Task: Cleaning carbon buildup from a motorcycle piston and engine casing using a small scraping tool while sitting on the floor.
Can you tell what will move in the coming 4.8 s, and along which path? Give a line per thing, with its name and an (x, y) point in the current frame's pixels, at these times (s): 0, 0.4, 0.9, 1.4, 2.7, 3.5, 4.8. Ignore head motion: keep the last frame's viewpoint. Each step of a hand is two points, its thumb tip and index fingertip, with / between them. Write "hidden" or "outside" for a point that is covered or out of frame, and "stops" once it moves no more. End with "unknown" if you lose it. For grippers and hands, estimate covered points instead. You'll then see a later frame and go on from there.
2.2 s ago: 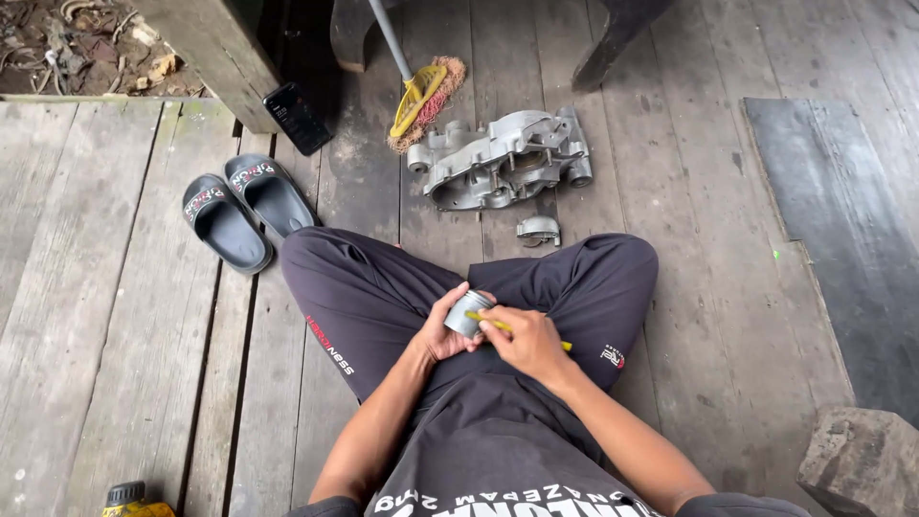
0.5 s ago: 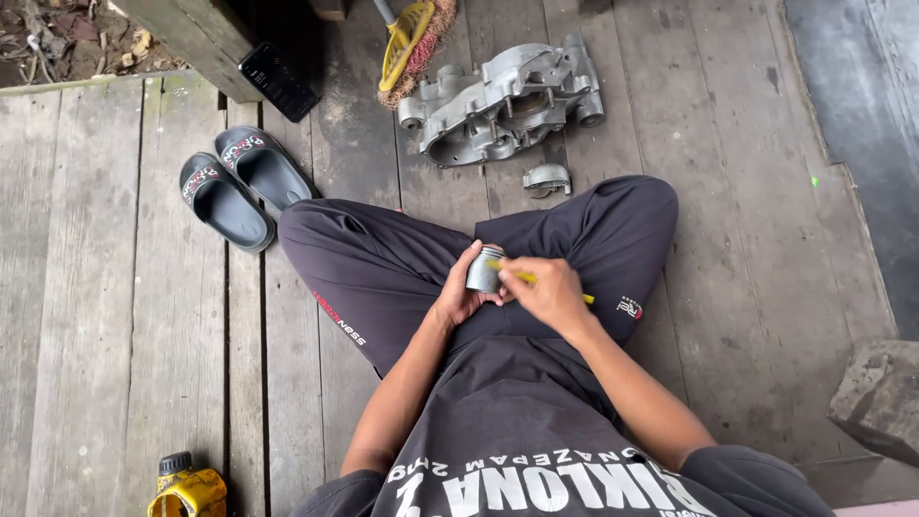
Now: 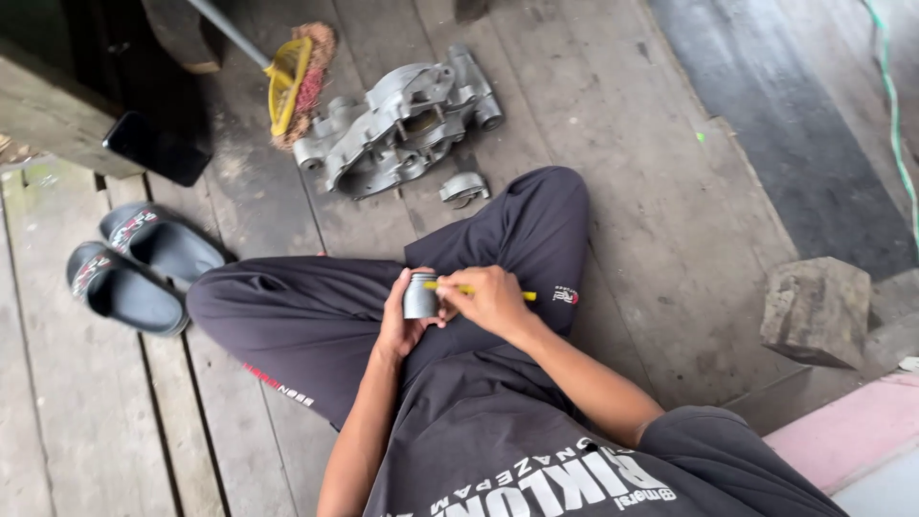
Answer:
right hand: (443, 292)/(447, 288) (439, 311)/(441, 304) (435, 310)/(438, 301) (440, 301)/(440, 294) stops

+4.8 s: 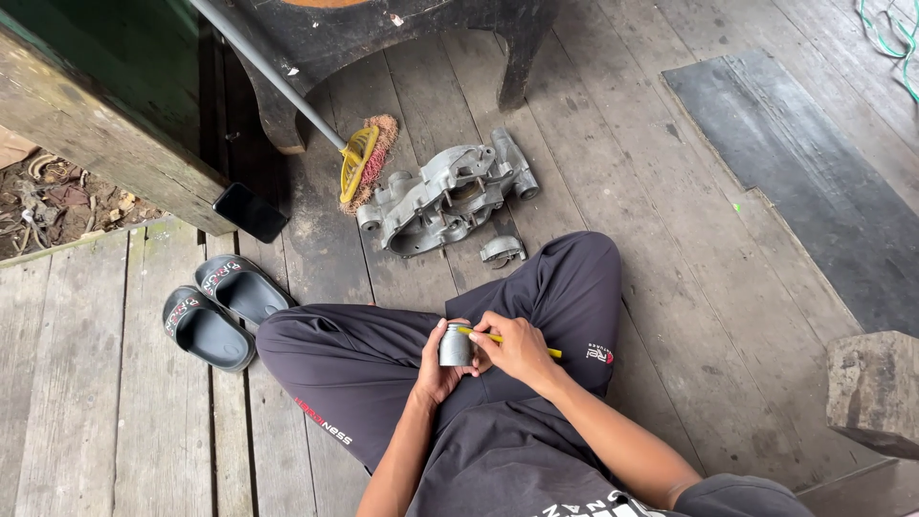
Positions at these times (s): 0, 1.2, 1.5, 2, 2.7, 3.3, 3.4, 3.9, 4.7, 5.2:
right hand: (477, 339)/(479, 335) (470, 361)/(472, 358) (468, 357)/(470, 352) (471, 357)/(473, 352) (472, 353)/(473, 348) (470, 357)/(472, 352) (477, 341)/(478, 336) (477, 343)/(478, 340) (482, 333)/(485, 334) (482, 333)/(482, 331)

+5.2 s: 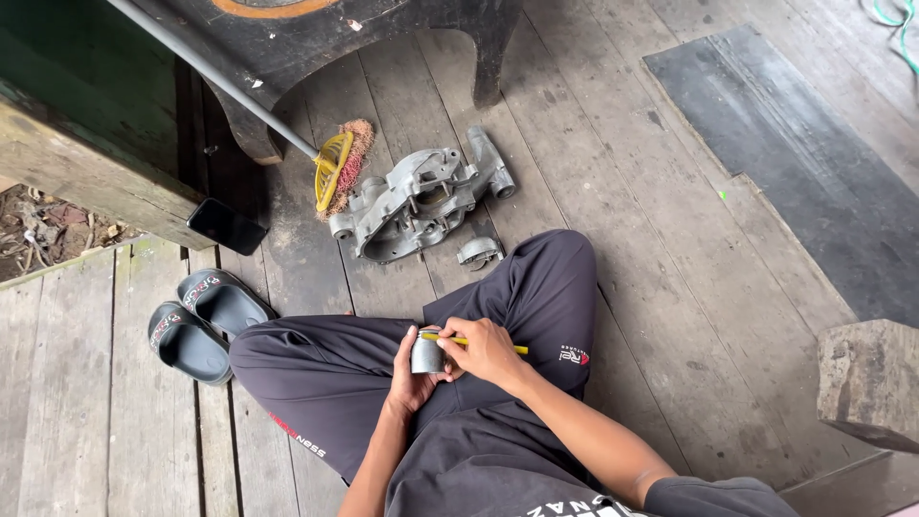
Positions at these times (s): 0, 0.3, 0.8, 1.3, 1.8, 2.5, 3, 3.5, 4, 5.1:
thin yellow scraping tool: (471, 342) (470, 344) (480, 346) (483, 351) (485, 346) (472, 365) (469, 367) (468, 361) (466, 364) (476, 357)
right hand: (443, 345)/(445, 343) (443, 349)/(445, 346) (451, 346)/(452, 341) (453, 353)/(453, 345) (453, 354)/(453, 349) (443, 373)/(445, 368) (439, 374)/(442, 365) (438, 365)/(438, 359) (436, 375)/(437, 370) (444, 361)/(442, 355)

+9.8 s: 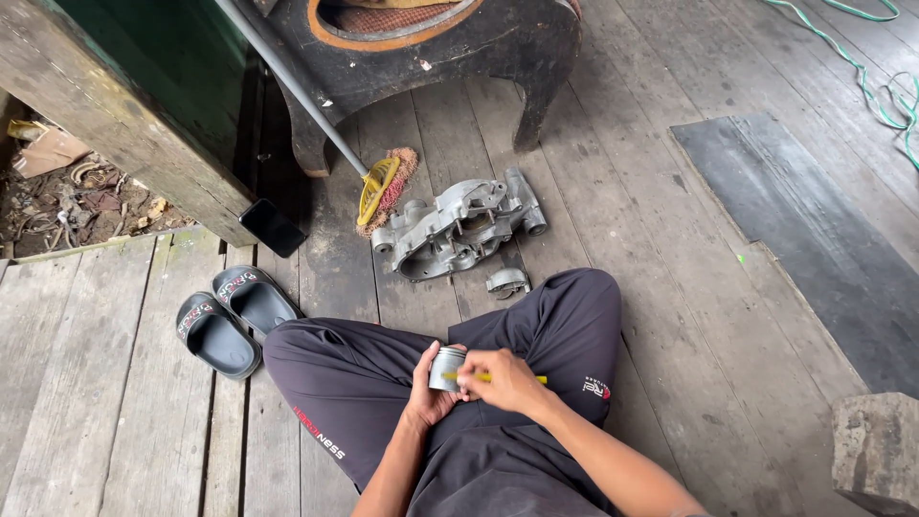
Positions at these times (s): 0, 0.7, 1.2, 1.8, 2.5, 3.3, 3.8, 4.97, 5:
thin yellow scraping tool: (492, 378) (497, 365) (500, 363) (499, 368) (501, 362) (499, 362) (497, 363) (489, 378) (492, 372)
right hand: (461, 384)/(461, 379) (466, 366)/(466, 362) (472, 364)/(471, 359) (470, 367)/(471, 365) (473, 360)/(474, 355) (474, 362)/(473, 356) (471, 362)/(471, 356) (464, 375)/(460, 371) (467, 371)/(464, 367)

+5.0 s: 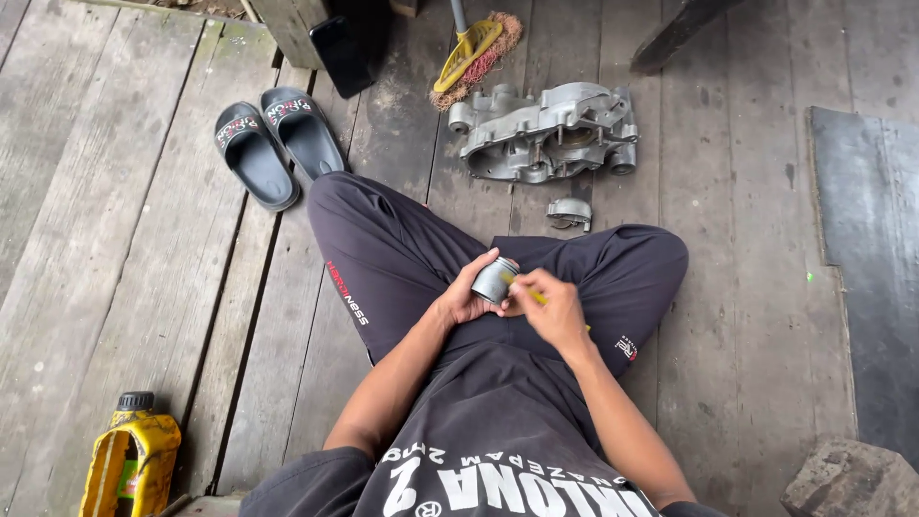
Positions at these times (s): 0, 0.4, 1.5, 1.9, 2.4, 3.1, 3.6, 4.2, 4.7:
right hand: (517, 290)/(515, 284) (505, 298)/(503, 292) (506, 306)/(508, 300) (525, 290)/(527, 285) (527, 289)/(525, 282) (521, 296)/(522, 289) (520, 299)/(520, 293) (528, 293)/(528, 286) (521, 299)/(520, 294)

